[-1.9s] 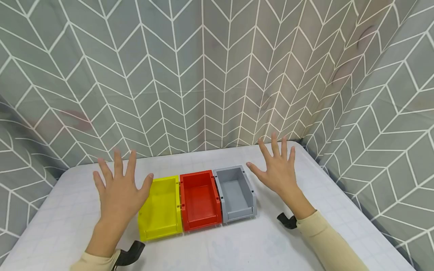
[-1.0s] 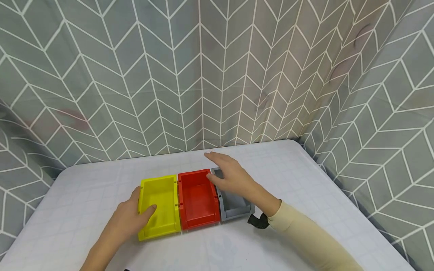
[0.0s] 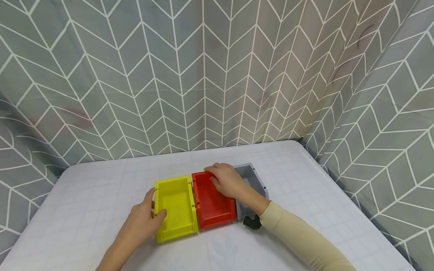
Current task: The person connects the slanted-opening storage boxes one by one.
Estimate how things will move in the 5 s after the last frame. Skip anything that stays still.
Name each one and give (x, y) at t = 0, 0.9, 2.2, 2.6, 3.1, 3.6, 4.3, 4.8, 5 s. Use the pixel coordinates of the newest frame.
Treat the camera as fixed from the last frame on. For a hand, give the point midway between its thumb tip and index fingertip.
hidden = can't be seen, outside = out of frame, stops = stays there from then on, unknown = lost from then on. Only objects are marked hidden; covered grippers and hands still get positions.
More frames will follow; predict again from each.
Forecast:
right hand: (206, 177) (214, 174) (208, 166) (208, 166) (207, 166) (209, 169) (208, 168) (199, 168) (189, 173)

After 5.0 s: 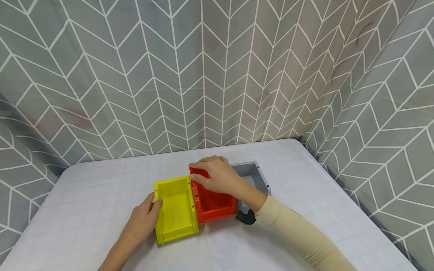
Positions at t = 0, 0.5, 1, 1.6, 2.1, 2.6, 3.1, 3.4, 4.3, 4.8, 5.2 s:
right hand: (189, 172) (187, 175) (186, 177) (185, 178) (185, 178) (185, 179) (187, 181) (186, 180) (188, 183) stops

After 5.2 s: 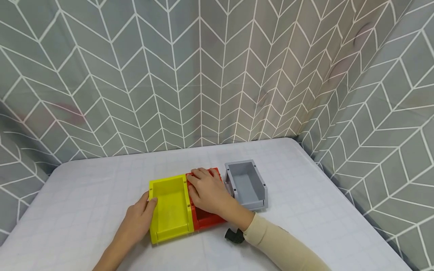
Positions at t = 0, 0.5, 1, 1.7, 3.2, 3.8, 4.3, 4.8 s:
right hand: (185, 183) (203, 168) (230, 160) (244, 163) (244, 155) (240, 157) stops

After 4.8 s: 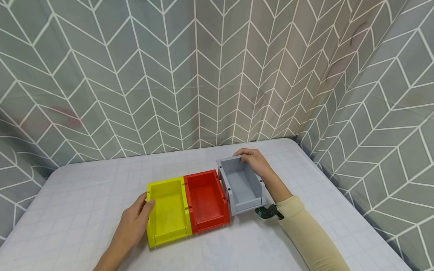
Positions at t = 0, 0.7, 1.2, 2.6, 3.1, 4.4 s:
gray storage box: (241, 184) (241, 187) (241, 188) (242, 193) (242, 194) (237, 197)
right hand: (237, 159) (237, 162) (237, 163) (220, 179) stops

